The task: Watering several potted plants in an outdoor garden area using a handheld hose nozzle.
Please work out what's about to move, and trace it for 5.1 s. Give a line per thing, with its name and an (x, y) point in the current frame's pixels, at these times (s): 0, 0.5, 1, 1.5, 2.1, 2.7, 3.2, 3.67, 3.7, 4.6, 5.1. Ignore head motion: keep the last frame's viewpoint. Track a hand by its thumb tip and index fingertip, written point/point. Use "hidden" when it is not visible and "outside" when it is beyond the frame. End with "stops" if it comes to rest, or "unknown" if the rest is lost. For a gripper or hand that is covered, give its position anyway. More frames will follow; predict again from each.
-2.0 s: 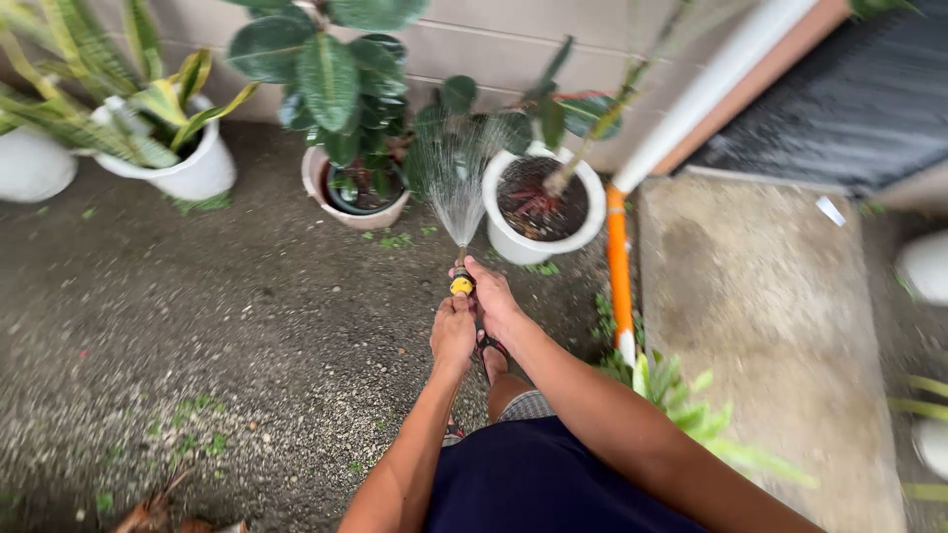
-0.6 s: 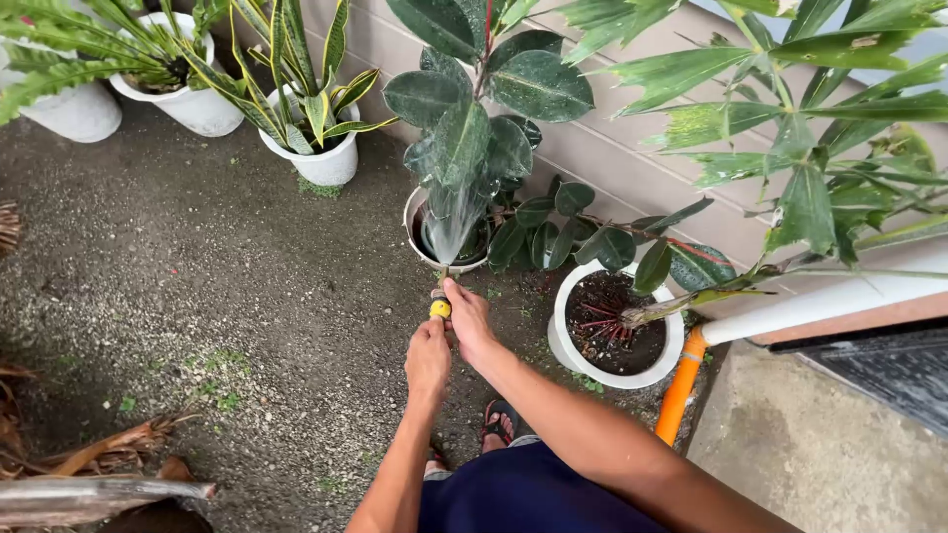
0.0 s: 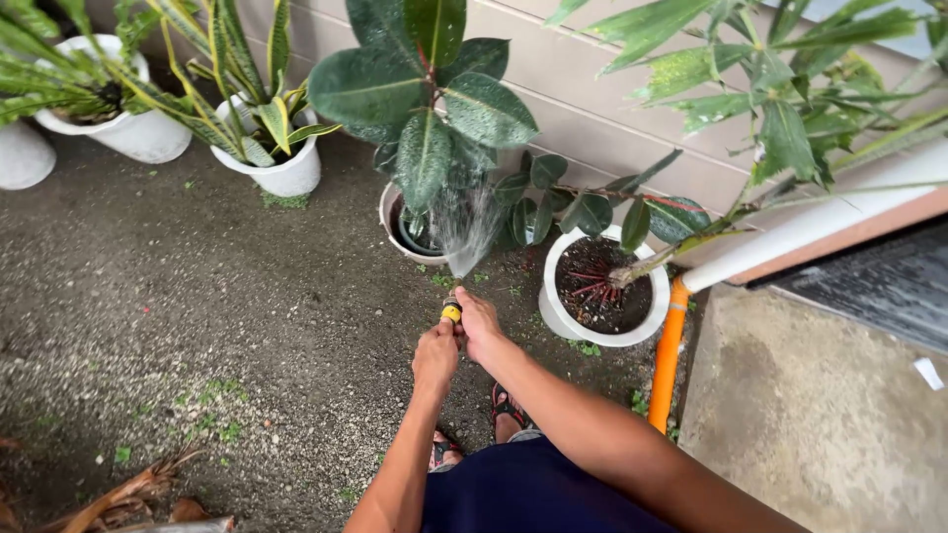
green garden hose with yellow spray nozzle: (452, 311) (519, 315) (528, 306) (391, 263) (317, 243) (330, 231) (333, 230) (326, 232) stops
left hand: (443, 319)/(456, 333) (509, 322)/(508, 331) (521, 312)/(527, 330) (383, 277)/(403, 294) (317, 257)/(342, 268) (332, 248)/(358, 257) (336, 246)/(361, 255) (331, 249)/(357, 257) stops
right hand: (459, 288)/(450, 297) (537, 296)/(527, 298) (546, 286)/(529, 293) (397, 249)/(392, 239) (322, 234)/(318, 223) (334, 224)/(327, 209) (336, 222)/(327, 207) (329, 226)/(319, 211) stops

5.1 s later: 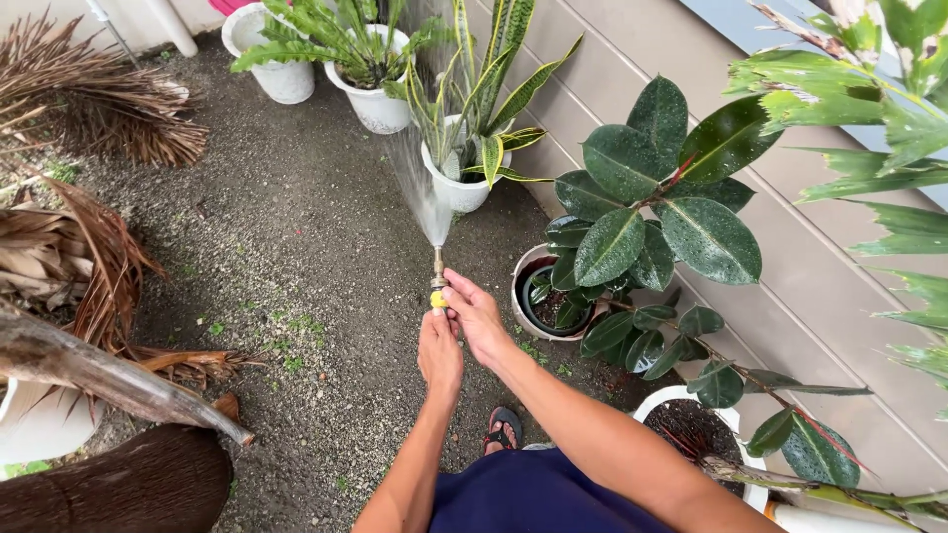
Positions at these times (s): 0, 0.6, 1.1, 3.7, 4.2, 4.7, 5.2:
green garden hose with yellow spray nozzle: (438, 293) (441, 296) (442, 291) (171, 300) (222, 434) (222, 436) (227, 445)
left hand: (435, 311)/(451, 323) (438, 312)/(454, 324) (439, 306)/(456, 320) (197, 312)/(232, 291) (241, 436)/(270, 405) (238, 441)/(263, 409) (244, 450)/(267, 421)
right hand: (444, 291)/(442, 272) (447, 293)/(445, 273) (449, 287)/(446, 267) (179, 292)/(149, 267) (218, 434)/(193, 419) (215, 437)/(190, 424) (224, 445)/(196, 431)

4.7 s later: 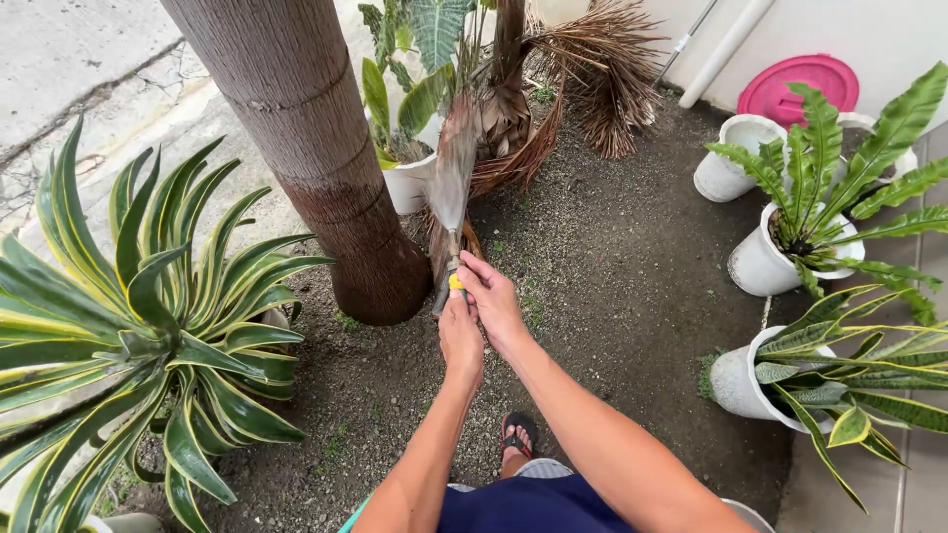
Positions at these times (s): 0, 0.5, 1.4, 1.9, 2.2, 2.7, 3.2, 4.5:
green garden hose with yellow spray nozzle: (455, 277) (451, 282) (459, 284) (460, 285) (467, 284) (466, 288) (438, 277) (374, 319)
left hand: (453, 290)/(477, 302) (447, 297)/(469, 308) (452, 299)/(471, 319) (450, 304)/(459, 312) (456, 303)/(466, 306) (455, 304)/(464, 319) (429, 294)/(445, 304) (382, 335)/(386, 336)
right hand: (460, 270)/(459, 252) (459, 277)/(458, 257) (478, 281)/(468, 270) (462, 296)/(445, 297) (469, 294)/(453, 295) (467, 296)/(451, 301) (437, 288)/(423, 294) (388, 320)/(383, 338)

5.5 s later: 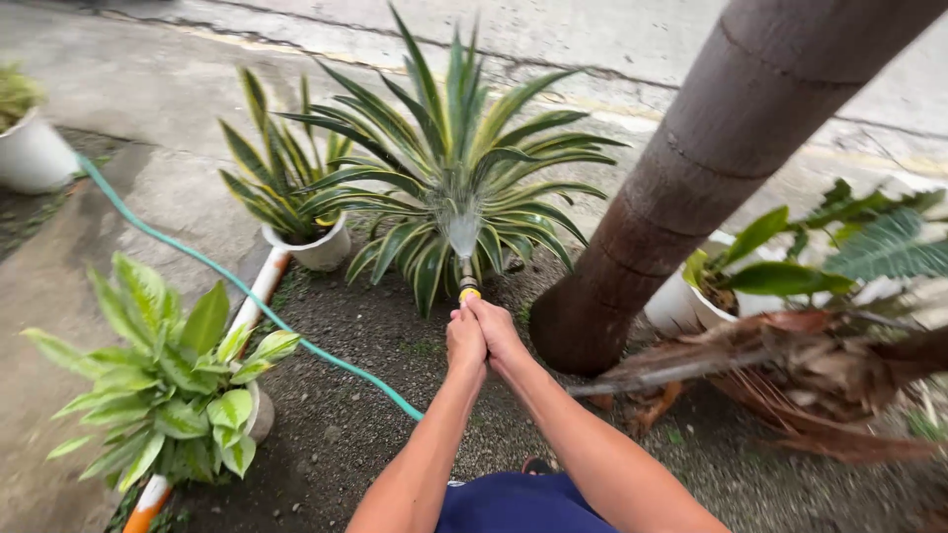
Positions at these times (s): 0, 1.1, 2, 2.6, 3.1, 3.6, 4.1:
green garden hose with yellow spray nozzle: (470, 289) (535, 300) (516, 294) (538, 297) (491, 295) (458, 316) (445, 319)
left hand: (465, 301)/(480, 320) (534, 317)/(545, 330) (515, 309)/(525, 322) (537, 311)/(539, 327) (494, 310)/(504, 321) (461, 334)/(475, 335) (450, 337)/(465, 335)
right hand: (472, 295)/(460, 306) (539, 306)/(528, 317) (517, 301)/(508, 310) (540, 301)/(529, 314) (497, 298)/(487, 313) (463, 320)/(454, 335) (452, 324)/(445, 338)

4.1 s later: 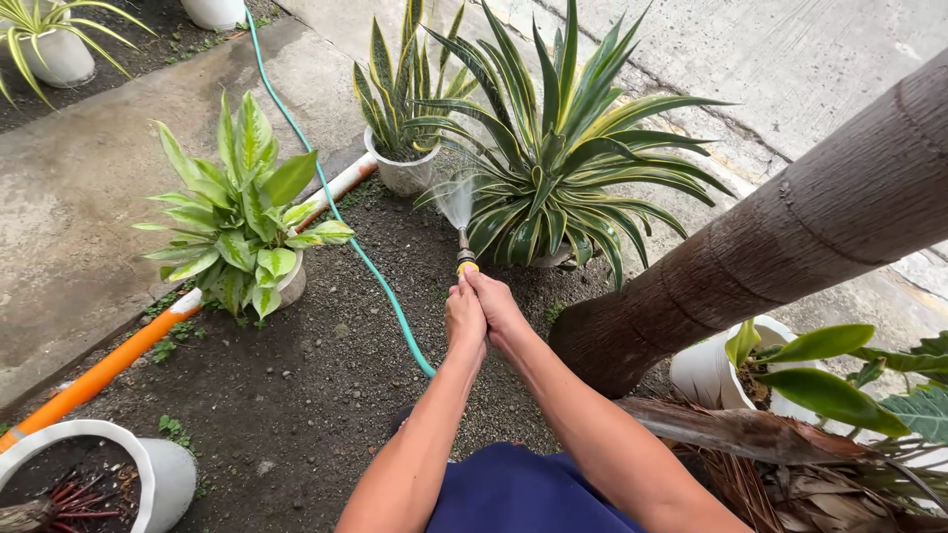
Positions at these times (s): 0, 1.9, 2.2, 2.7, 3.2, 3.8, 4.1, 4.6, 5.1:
green garden hose with yellow spray nozzle: (467, 262) (406, 297) (391, 322) (403, 321) (409, 323) (413, 321) (407, 318) stops
left hand: (460, 278)/(475, 288) (431, 316)/(415, 315) (420, 335)/(406, 338) (431, 341)/(415, 343) (438, 345)/(420, 347) (440, 347)/(422, 347) (435, 345)/(419, 347) (434, 344)/(415, 344) (429, 342)/(409, 337)
right hand: (469, 269)/(457, 278) (412, 298)/(407, 313) (396, 323)/(398, 340) (407, 322)/(409, 339) (414, 323)/(414, 341) (416, 320)/(415, 338) (411, 319)/(412, 337) (406, 317)/(412, 338) (399, 315)/(404, 336)

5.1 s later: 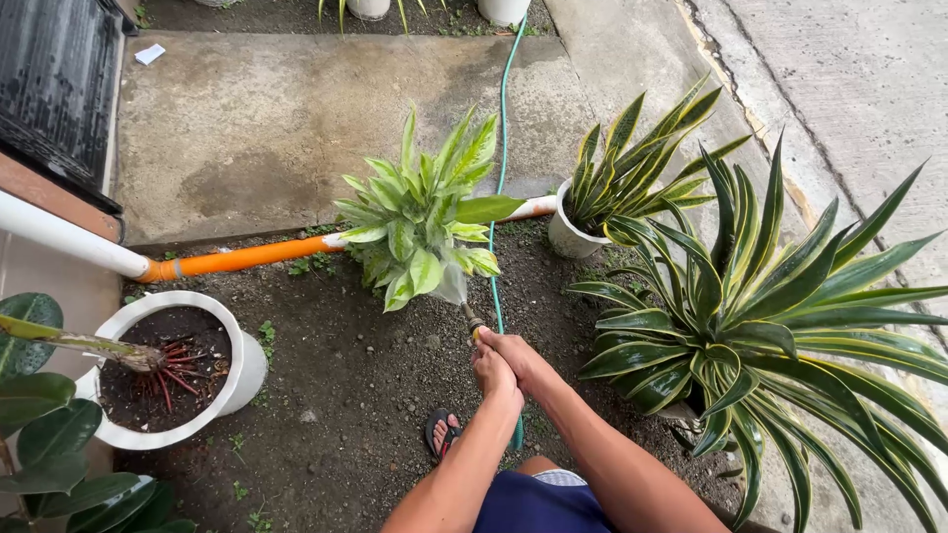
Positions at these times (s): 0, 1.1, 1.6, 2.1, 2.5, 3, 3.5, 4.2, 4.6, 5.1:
green garden hose with yellow spray nozzle: (477, 327) (601, 305) (551, 251) (503, 122) (479, 34) outside outside outside outside outside
left hand: (488, 355)/(474, 341) (596, 313)/(602, 337) (551, 258)/(570, 274) (501, 106)/(520, 122) (480, 20)/(499, 33) outside outside outside outside outside
right hand: (480, 326)/(474, 347) (619, 322)/(590, 321) (522, 346)/(502, 348) (547, 198)/(542, 200) (554, 90)/(545, 94) outside outside outside outside outside

